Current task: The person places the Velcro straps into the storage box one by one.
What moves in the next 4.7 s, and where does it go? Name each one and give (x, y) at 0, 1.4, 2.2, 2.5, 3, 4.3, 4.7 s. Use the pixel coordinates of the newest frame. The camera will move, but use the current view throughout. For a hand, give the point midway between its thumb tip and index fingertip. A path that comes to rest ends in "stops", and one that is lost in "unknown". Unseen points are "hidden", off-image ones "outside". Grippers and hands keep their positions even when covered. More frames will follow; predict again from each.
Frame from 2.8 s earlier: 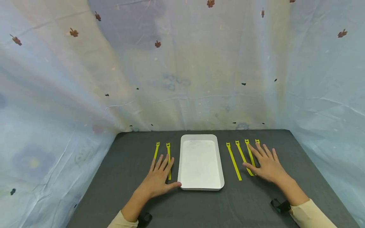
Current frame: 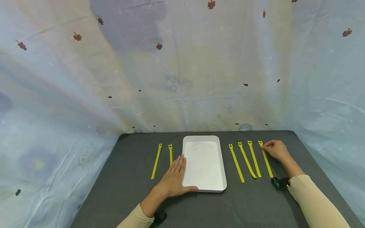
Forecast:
yellow Velcro strap: (266, 158) (268, 157) (269, 157) (269, 157) (268, 153) (239, 149) (229, 151)
right hand: (263, 149) (262, 148) (262, 149) (261, 147) (260, 141) (236, 135) (228, 137)

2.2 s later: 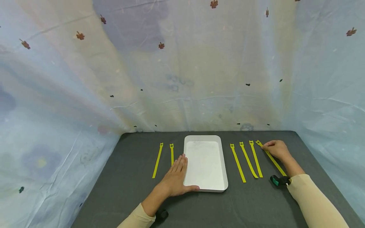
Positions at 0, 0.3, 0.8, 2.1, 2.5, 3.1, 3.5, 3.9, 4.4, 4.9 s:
yellow Velcro strap: (271, 158) (271, 157) (270, 153) (241, 149) (231, 151) (218, 154) (209, 156) (201, 157) (195, 159) (192, 161)
right hand: (263, 149) (263, 148) (261, 141) (238, 135) (229, 137) (218, 140) (208, 143) (201, 144) (195, 147) (191, 149)

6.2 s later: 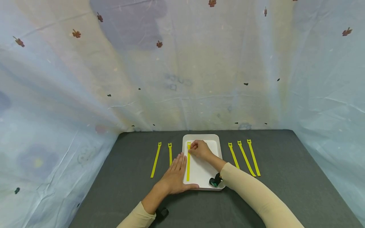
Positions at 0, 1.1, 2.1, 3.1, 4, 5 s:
right hand: (188, 151) (194, 146) (218, 143) (243, 144) (251, 147) (250, 146)

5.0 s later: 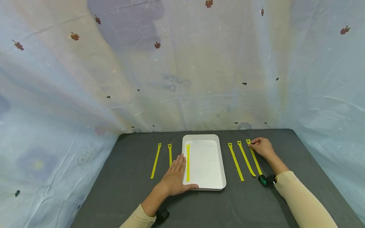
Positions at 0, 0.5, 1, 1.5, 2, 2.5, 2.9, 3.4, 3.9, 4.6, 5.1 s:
yellow Velcro strap: (255, 158) (255, 158) (256, 158) (255, 157) (256, 157) (255, 155) (255, 154) (253, 152) (249, 149) (233, 150) (225, 151)
right hand: (250, 146) (249, 146) (249, 147) (249, 147) (249, 145) (249, 143) (247, 140) (245, 137) (241, 135) (229, 135) (220, 136)

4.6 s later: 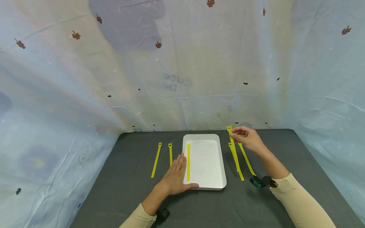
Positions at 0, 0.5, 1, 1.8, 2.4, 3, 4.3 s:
yellow Velcro strap: (234, 149) (225, 151) (213, 153) (203, 156) (198, 159) (198, 161) (194, 162)
right hand: (229, 135) (221, 136) (210, 139) (200, 141) (195, 144) (195, 147) (192, 149)

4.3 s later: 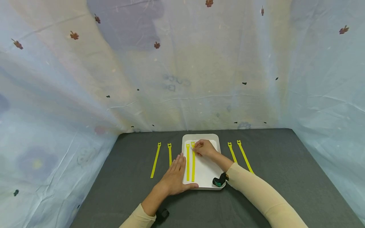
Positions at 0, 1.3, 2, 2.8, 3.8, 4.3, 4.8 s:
right hand: (192, 149) (192, 150) (194, 148) (199, 145) (221, 144) (234, 143) (240, 145)

